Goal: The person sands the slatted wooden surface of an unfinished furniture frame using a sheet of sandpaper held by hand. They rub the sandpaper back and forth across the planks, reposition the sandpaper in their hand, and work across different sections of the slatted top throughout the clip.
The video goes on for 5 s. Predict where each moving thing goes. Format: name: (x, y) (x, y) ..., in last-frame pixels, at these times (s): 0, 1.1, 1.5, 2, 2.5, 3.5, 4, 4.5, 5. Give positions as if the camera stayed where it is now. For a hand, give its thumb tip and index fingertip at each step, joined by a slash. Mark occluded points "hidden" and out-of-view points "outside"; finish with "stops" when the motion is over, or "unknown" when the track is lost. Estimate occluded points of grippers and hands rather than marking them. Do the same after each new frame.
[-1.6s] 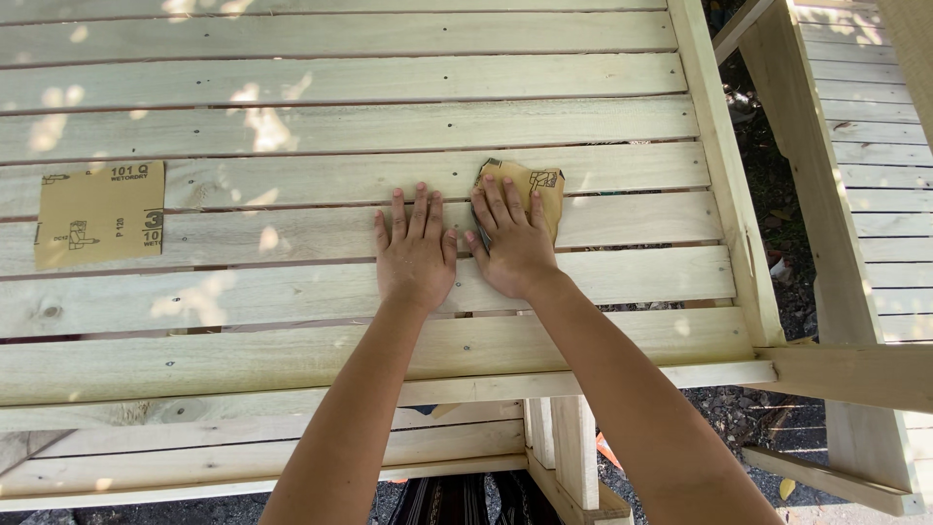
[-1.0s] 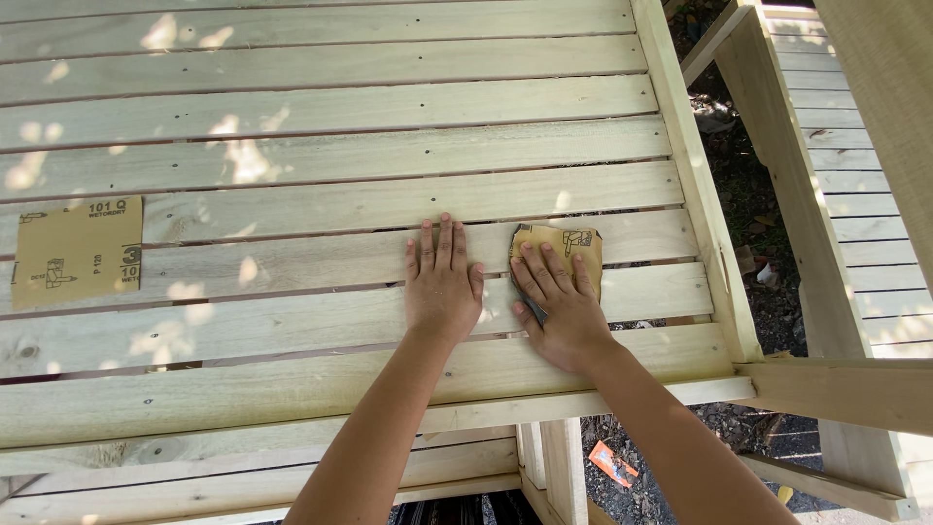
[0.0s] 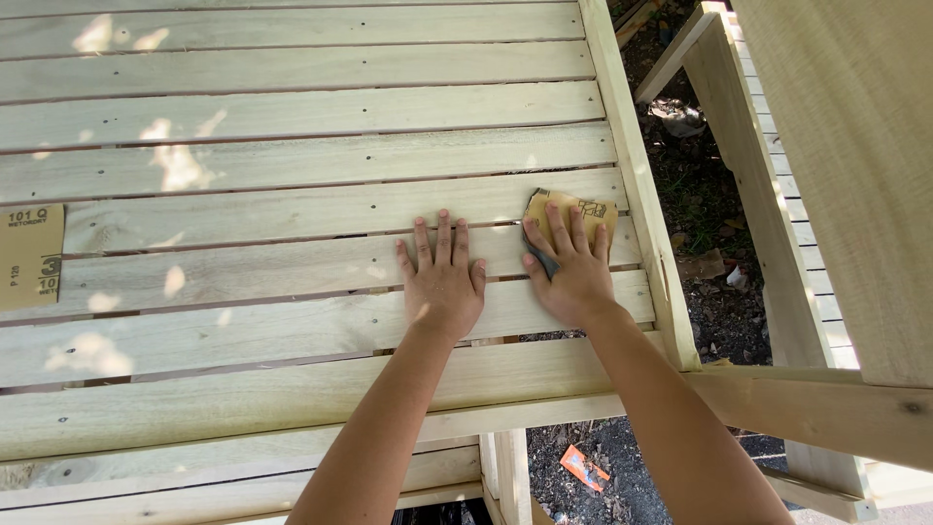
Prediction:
folded tan and gray sandpaper: (570, 227) (571, 255) (535, 247) (477, 269) (451, 270) (449, 230) (445, 226) (441, 235) (439, 244)
left hand: (480, 259)/(460, 220) (480, 271)/(463, 228) (432, 267)/(410, 225) (370, 251)/(347, 216) (372, 246)/(352, 209) stops
right hand: (527, 260)/(525, 219) (532, 285)/(524, 246) (485, 277)/(495, 229) (427, 303)/(434, 251) (396, 306)/(402, 253) (400, 269)/(404, 224) (399, 263)/(411, 215) (390, 271)/(400, 219) (391, 285)/(399, 234)

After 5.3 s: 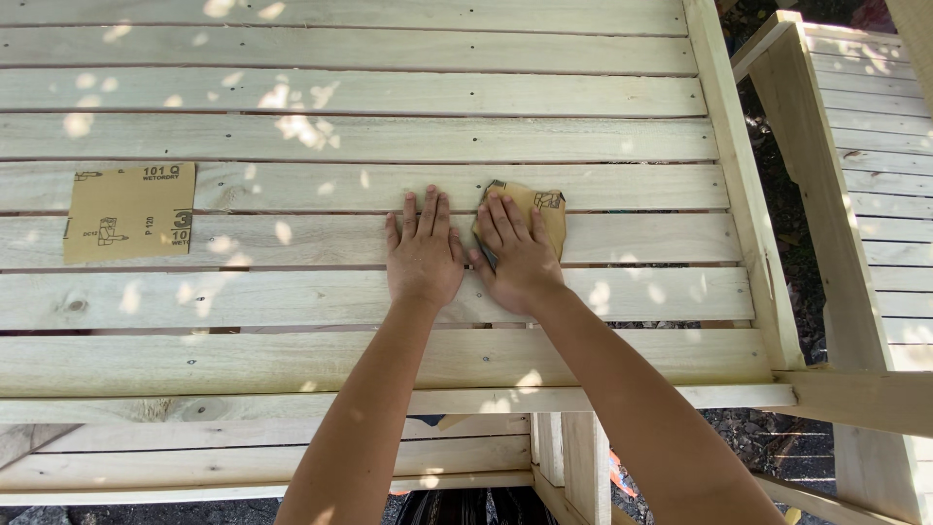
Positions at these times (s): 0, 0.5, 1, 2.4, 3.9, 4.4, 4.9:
folded tan and gray sandpaper: (522, 222) (520, 223) (516, 217) (544, 240) (612, 208) (639, 194) (652, 159)
left hand: (455, 230)/(442, 194) (453, 234)/(440, 197) (452, 236)/(437, 200) (456, 238)/(444, 202) (554, 261)/(532, 219) (563, 257)/(541, 214) (583, 223)/(561, 181)
right hand: (471, 253)/(482, 206) (470, 253)/(480, 207) (470, 249)/(480, 206) (492, 270)/(502, 222) (565, 235)/(577, 195) (594, 219)/(588, 185) (610, 177)/(618, 142)

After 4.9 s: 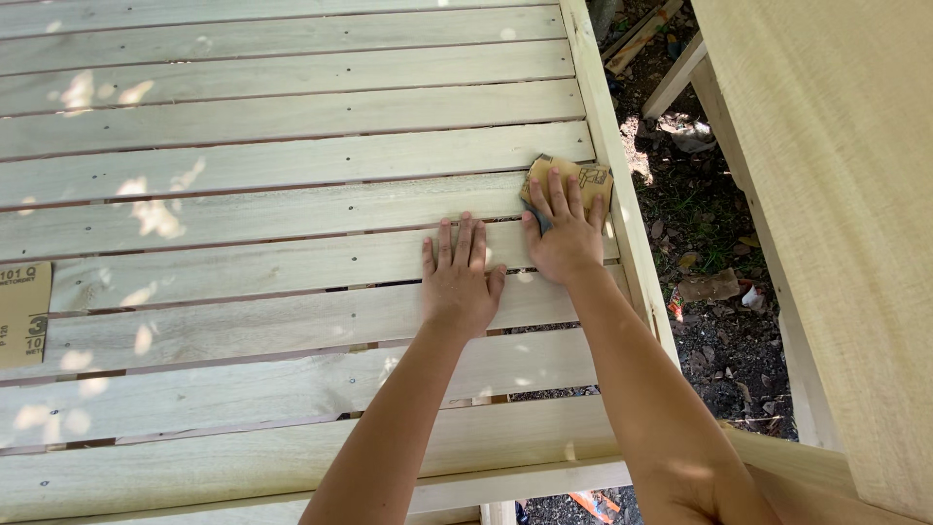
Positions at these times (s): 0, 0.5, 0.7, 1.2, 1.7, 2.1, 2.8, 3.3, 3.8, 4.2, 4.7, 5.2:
folded tan and gray sandpaper: (567, 193) (572, 203) (569, 186) (576, 182) (582, 198) (592, 263) (597, 271) (592, 231) (585, 174) (602, 269) (599, 239) (582, 169)
left hand: (500, 266)/(477, 223) (511, 239)/(487, 196) (513, 237)/(490, 193) (513, 242)/(490, 198) (515, 242)/(490, 198) (517, 239)/(494, 196) stops
right hand: (527, 215)/(534, 177) (538, 225)/(530, 193) (537, 216)/(535, 176) (545, 199)/(570, 164) (544, 215)/(542, 180) (559, 294)/(569, 246) (558, 300)/(570, 256) (552, 255)/(570, 208) (547, 182)/(572, 144) (560, 287)/(578, 243) (556, 263)/(573, 217) (542, 176)/(562, 137)

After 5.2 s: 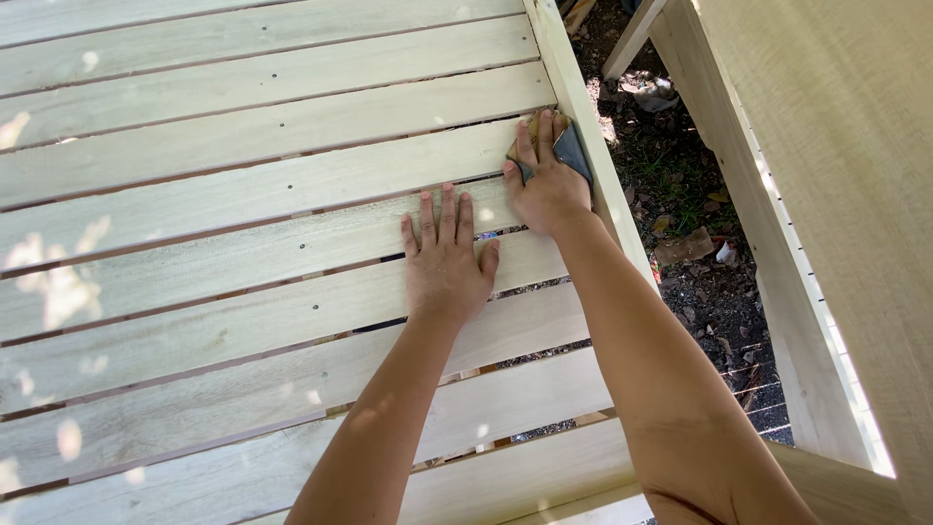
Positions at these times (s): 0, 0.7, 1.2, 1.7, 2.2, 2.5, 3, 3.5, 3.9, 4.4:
folded tan and gray sandpaper: (548, 153) (551, 151) (572, 220) (592, 270) (553, 150) (585, 267) (554, 172) (561, 177) (584, 256) (555, 155)
right hand: (506, 166)/(522, 119) (512, 163)/(536, 115) (531, 235)/(554, 186) (555, 299)/(574, 246) (513, 171)/(533, 125) (546, 299)/(566, 246) (510, 193)/(528, 143) (515, 188)/(539, 142) (537, 285)/(556, 233) (508, 175)/(531, 129)

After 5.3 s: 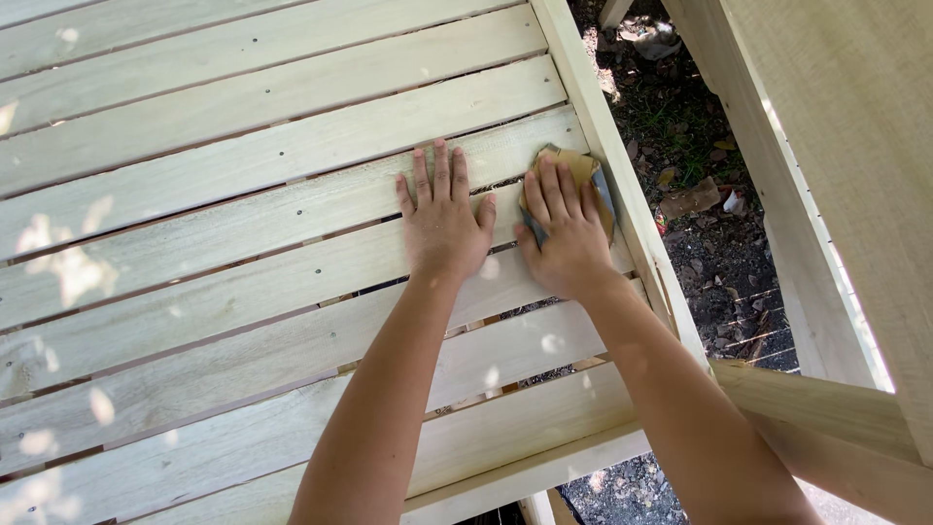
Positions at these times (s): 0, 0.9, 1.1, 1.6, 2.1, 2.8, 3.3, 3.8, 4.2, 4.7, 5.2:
folded tan and gray sandpaper: (566, 193) (577, 214) (545, 117) (581, 225) (551, 132) (555, 133) (548, 113) (643, 213) (596, 84) (615, 148) (641, 210)
left hand: (490, 197)/(454, 150) (489, 200)/(453, 153) (491, 202)/(457, 155) (489, 201)/(453, 155) (489, 197)/(455, 151) (490, 199)/(456, 152) (490, 195)/(456, 149) (488, 196)/(461, 148) (497, 187)/(472, 136) (503, 192)/(484, 139) (506, 189)/(486, 135)
right hand: (518, 224)/(531, 166) (535, 246)/(531, 200) (507, 138)/(509, 96) (545, 259)/(565, 205) (515, 166)/(533, 115) (515, 164)/(531, 112) (508, 131)/(524, 85) (589, 234)/(598, 191) (549, 104)/(568, 53) (565, 175)/(584, 129) (588, 237)/(605, 189)

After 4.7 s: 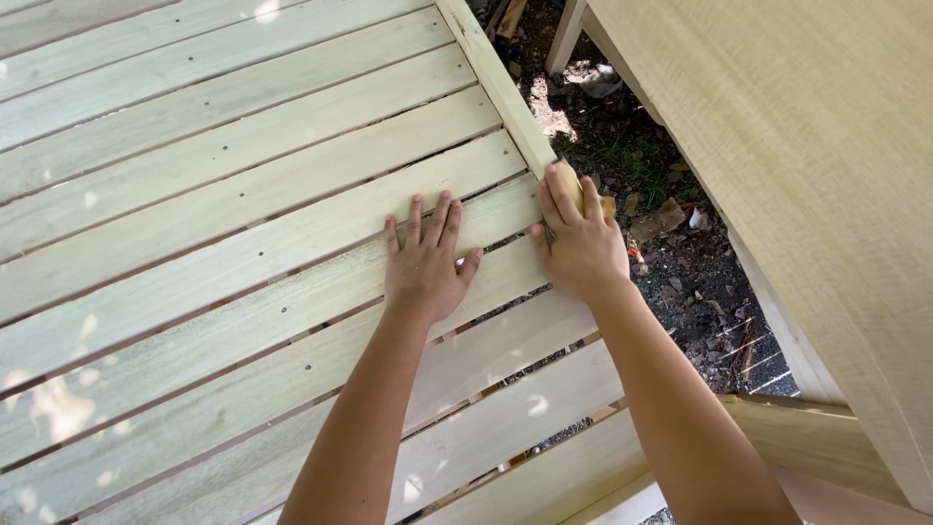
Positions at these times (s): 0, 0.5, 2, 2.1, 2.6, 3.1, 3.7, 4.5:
folded tan and gray sandpaper: (576, 197) (610, 253) (596, 239) (582, 212) (557, 199) (523, 190) (538, 220) (517, 189)
left hand: (478, 250)/(453, 202) (480, 247)/(455, 198) (482, 244)/(459, 196) (481, 244)/(458, 196) (479, 243)/(456, 196) (475, 241)/(455, 195) (474, 242)/(455, 196) (442, 259)/(407, 219)
right hand: (534, 227)/(545, 182) (565, 283)/(573, 236) (534, 269)/(558, 220) (523, 249)/(547, 201) (500, 229)/(518, 184) (480, 224)/(507, 174) (500, 253)/(505, 206) (480, 218)/(496, 170)

